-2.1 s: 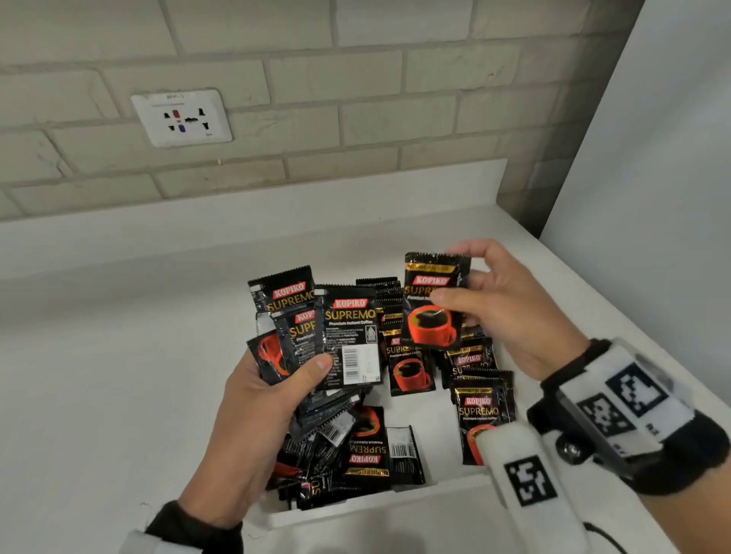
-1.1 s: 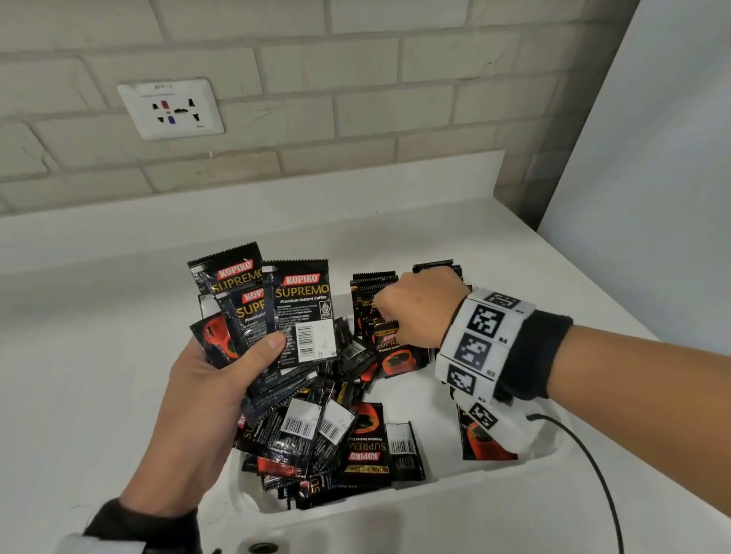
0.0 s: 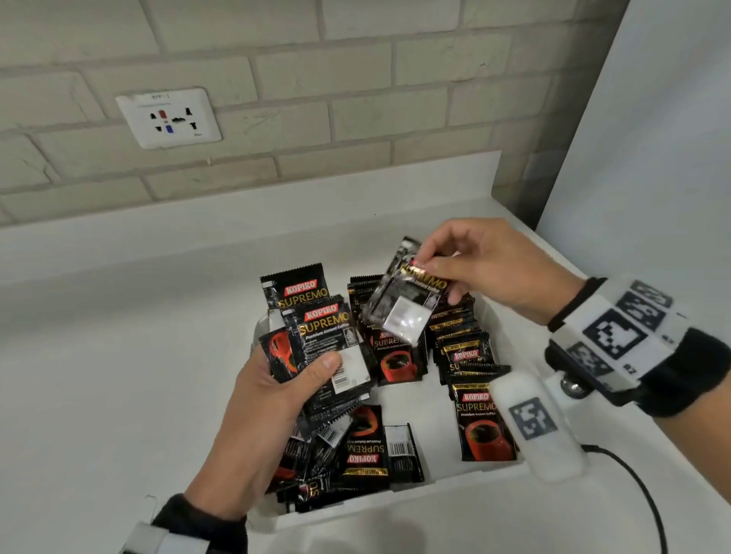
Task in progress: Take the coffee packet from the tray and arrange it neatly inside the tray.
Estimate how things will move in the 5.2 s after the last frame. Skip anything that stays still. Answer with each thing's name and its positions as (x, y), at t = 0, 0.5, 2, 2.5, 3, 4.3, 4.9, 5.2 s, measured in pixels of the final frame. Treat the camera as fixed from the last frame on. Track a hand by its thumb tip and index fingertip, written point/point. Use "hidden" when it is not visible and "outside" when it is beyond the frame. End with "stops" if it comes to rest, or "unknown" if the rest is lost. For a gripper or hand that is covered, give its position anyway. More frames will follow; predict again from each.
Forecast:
bunch of black coffee packets: (311, 343) (267, 334) (320, 352) (303, 344) (311, 349) (256, 336) (293, 334) (310, 346)
black Kopiko coffee packet: (404, 299) (390, 330) (404, 364) (404, 364) hidden hidden hidden hidden
black Kopiko coffee packet: (332, 348) (287, 341) (362, 358) (388, 315) (375, 330) (397, 357) (401, 363) (401, 363)
black Kopiko coffee packet: hidden hidden hidden hidden hidden (282, 339) (342, 337) (354, 307)
left hand: (337, 362)/(334, 332) (304, 373)/(294, 325) (355, 371)/(347, 322) (318, 345)/(319, 319) (334, 352)/(325, 322) (266, 341)/(266, 315) (307, 334)/(313, 318) (313, 335)/(320, 310)
right hand: (417, 267)/(417, 263) (403, 305)/(389, 302) (355, 319)/(366, 303) (394, 278)/(386, 270) (378, 290)/(369, 289) (376, 334)/(383, 315) (348, 310)/(362, 301) (368, 306)/(372, 319)

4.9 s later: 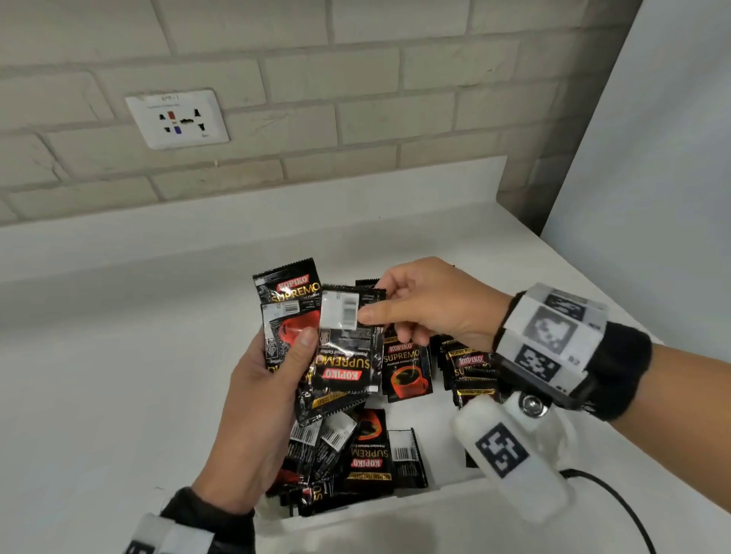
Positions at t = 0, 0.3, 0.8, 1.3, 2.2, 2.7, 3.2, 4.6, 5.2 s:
bunch of black coffee packets: (299, 337) (316, 350) (309, 340) (302, 346) (275, 342) (293, 344) (318, 312) (250, 316) (274, 323)
black Kopiko coffee packet: (348, 340) (363, 312) (354, 332) (367, 331) (402, 358) (403, 366) hidden hidden hidden
black Kopiko coffee packet: hidden (325, 369) (320, 369) (313, 369) (283, 359) (297, 363) (362, 344) (405, 365) (406, 368)
left hand: (313, 337)/(319, 321) (320, 338)/(326, 313) (343, 363)/(332, 315) (331, 345)/(319, 324) (284, 344)/(290, 321) (301, 346)/(305, 322) (363, 332)/(339, 299) (260, 322)/(264, 311) (278, 332)/(279, 317)
right hand: (355, 314)/(369, 305) (376, 310)/(380, 324) (421, 324)/(382, 336) (380, 305)/(369, 285) (404, 336)/(397, 340) (396, 324)/(389, 303) (348, 371)/(353, 334) (419, 349)/(398, 327) (415, 331)/(387, 313)

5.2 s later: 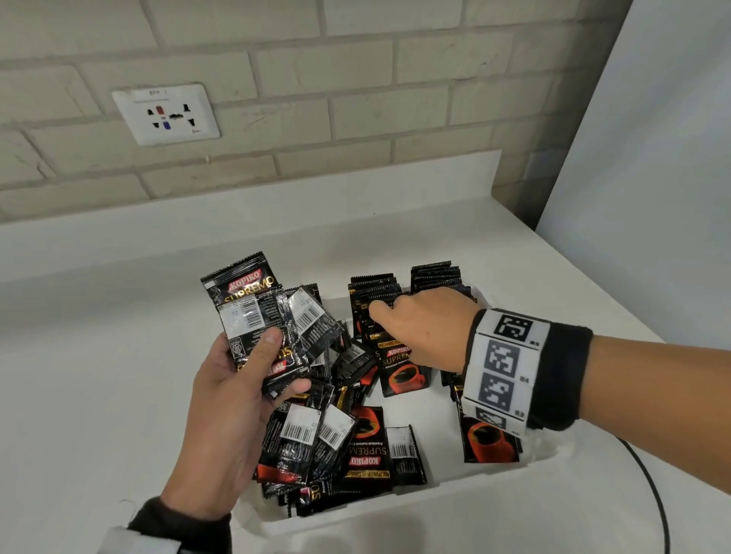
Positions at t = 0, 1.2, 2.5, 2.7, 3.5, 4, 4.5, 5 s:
bunch of black coffee packets: (268, 322) (334, 320) (326, 320) (312, 326) (330, 324) (348, 361) (340, 338) (347, 345)
black Kopiko coffee packet: (403, 364) (413, 398) stops
black Kopiko coffee packet: hidden (360, 338) (405, 320) (414, 319) (423, 309) (402, 369) (390, 352) (406, 361)
left hand: (273, 331)/(274, 315) (338, 338)/(349, 316) (364, 333)/(357, 311) (348, 338)/(338, 315) (352, 330)/(358, 319) (367, 355)/(397, 356) (389, 372)/(373, 331) (397, 379)/(388, 346)
right hand: (412, 327)/(383, 310) (377, 334)/(377, 304) (407, 345)/(402, 321) (426, 324)/(428, 315) (422, 310)/(424, 306) (430, 331)/(398, 338) (453, 306)/(421, 277) (386, 336)/(352, 278)

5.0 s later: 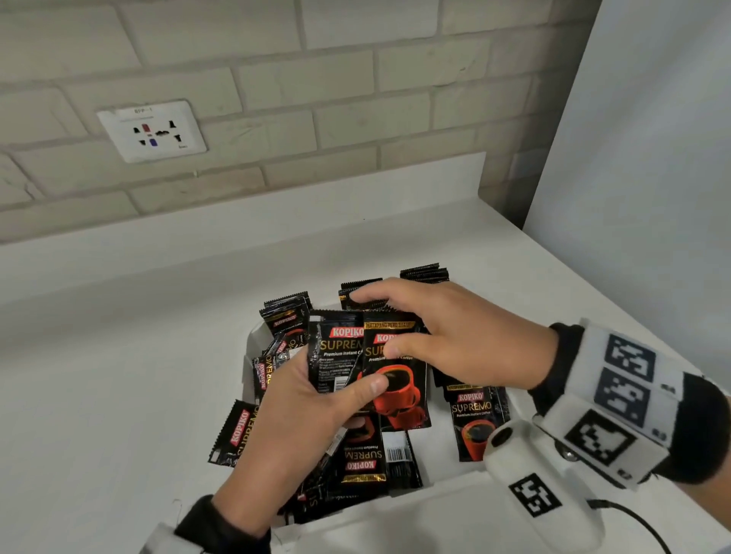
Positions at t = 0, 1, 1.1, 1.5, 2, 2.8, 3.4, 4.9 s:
bunch of black coffee packets: (336, 351) (326, 333) (327, 336) (289, 308) (276, 290) (325, 341) (370, 331) hidden
black Kopiko coffee packet: (394, 363) (396, 325) (396, 329) (422, 376) (400, 367) (397, 377) (397, 377) hidden
left hand: (386, 382)/(377, 350) (364, 348)/(372, 329) (362, 352)/(370, 333) (317, 312)/(319, 300) (311, 292)/(311, 284) (329, 341)/(338, 323) (378, 388)/(347, 343) (305, 347)/(325, 312)
right hand: (374, 340)/(339, 285) (386, 303)/(363, 265) (387, 318)/(369, 295) (412, 375)/(408, 355) (399, 348)/(391, 343) (376, 293)/(377, 284) (370, 314)/(368, 292) (423, 488)/(400, 444)

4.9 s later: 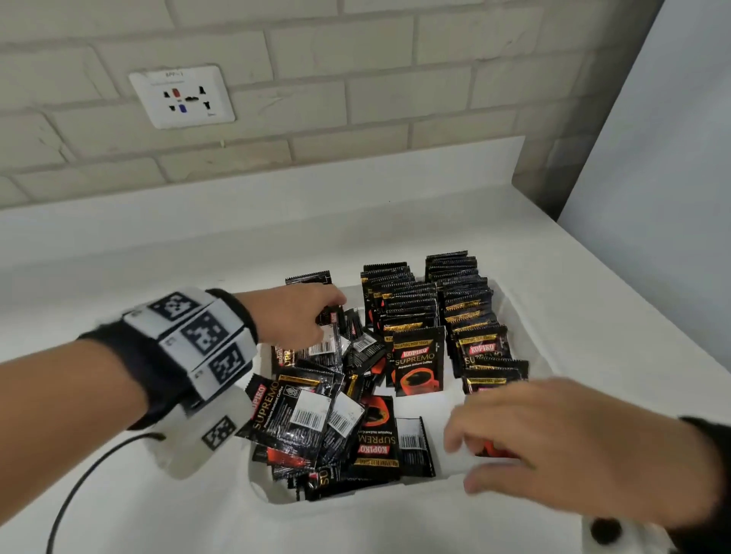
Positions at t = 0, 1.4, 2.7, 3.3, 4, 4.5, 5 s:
second bunch of black coffee packets: (320, 340) (324, 351) (305, 349) (289, 321) (333, 450) (331, 438) (322, 426)
left hand: (324, 327)/(346, 293) (314, 368)/(332, 312) (309, 367)/(330, 347) (295, 336)/(316, 311) (354, 459)/(378, 435) (350, 447)/(359, 399) (338, 430)/(351, 377)
right hand: (441, 482)/(419, 434) (390, 403)/(359, 390) (369, 378)/(347, 391) (399, 344)/(377, 351) (469, 386)/(432, 389) (438, 435)/(404, 432) (367, 435)/(367, 393)

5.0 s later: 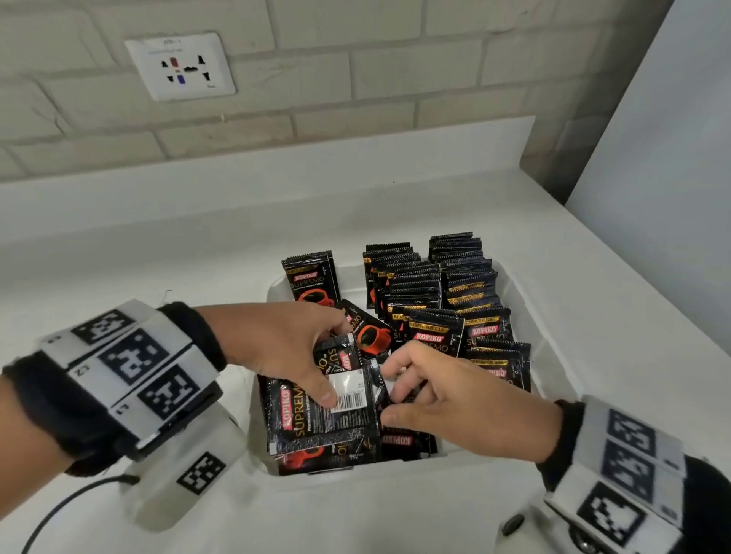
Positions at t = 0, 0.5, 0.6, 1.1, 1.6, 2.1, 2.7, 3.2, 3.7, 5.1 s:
second bunch of black coffee packets: (322, 402) (284, 345) (295, 306) (419, 337) (399, 342) (394, 348) (377, 348) (368, 353) (356, 318) (118, 278)
black Kopiko coffee packet: hidden hidden hidden (424, 334) (404, 327) (400, 336) (446, 315) (470, 321) (426, 343) (310, 291)
left hand: (338, 406)/(352, 355) (303, 361)/(307, 338) (285, 326)/(316, 295) (428, 309)/(418, 290) (439, 357)/(443, 323) (433, 367)/(450, 348) (394, 338)/(426, 339) (396, 325)/(417, 324) (440, 366)/(429, 316) (171, 293)/(184, 252)
right hand: (367, 411)/(367, 370) (421, 356)/(415, 313) (419, 352)/(416, 296) (414, 334)/(438, 250) (410, 338)/(413, 294) (413, 355)/(422, 345) (458, 349)/(446, 300) (453, 341)/(453, 312) (488, 312)/(450, 310) (302, 269)/(291, 267)

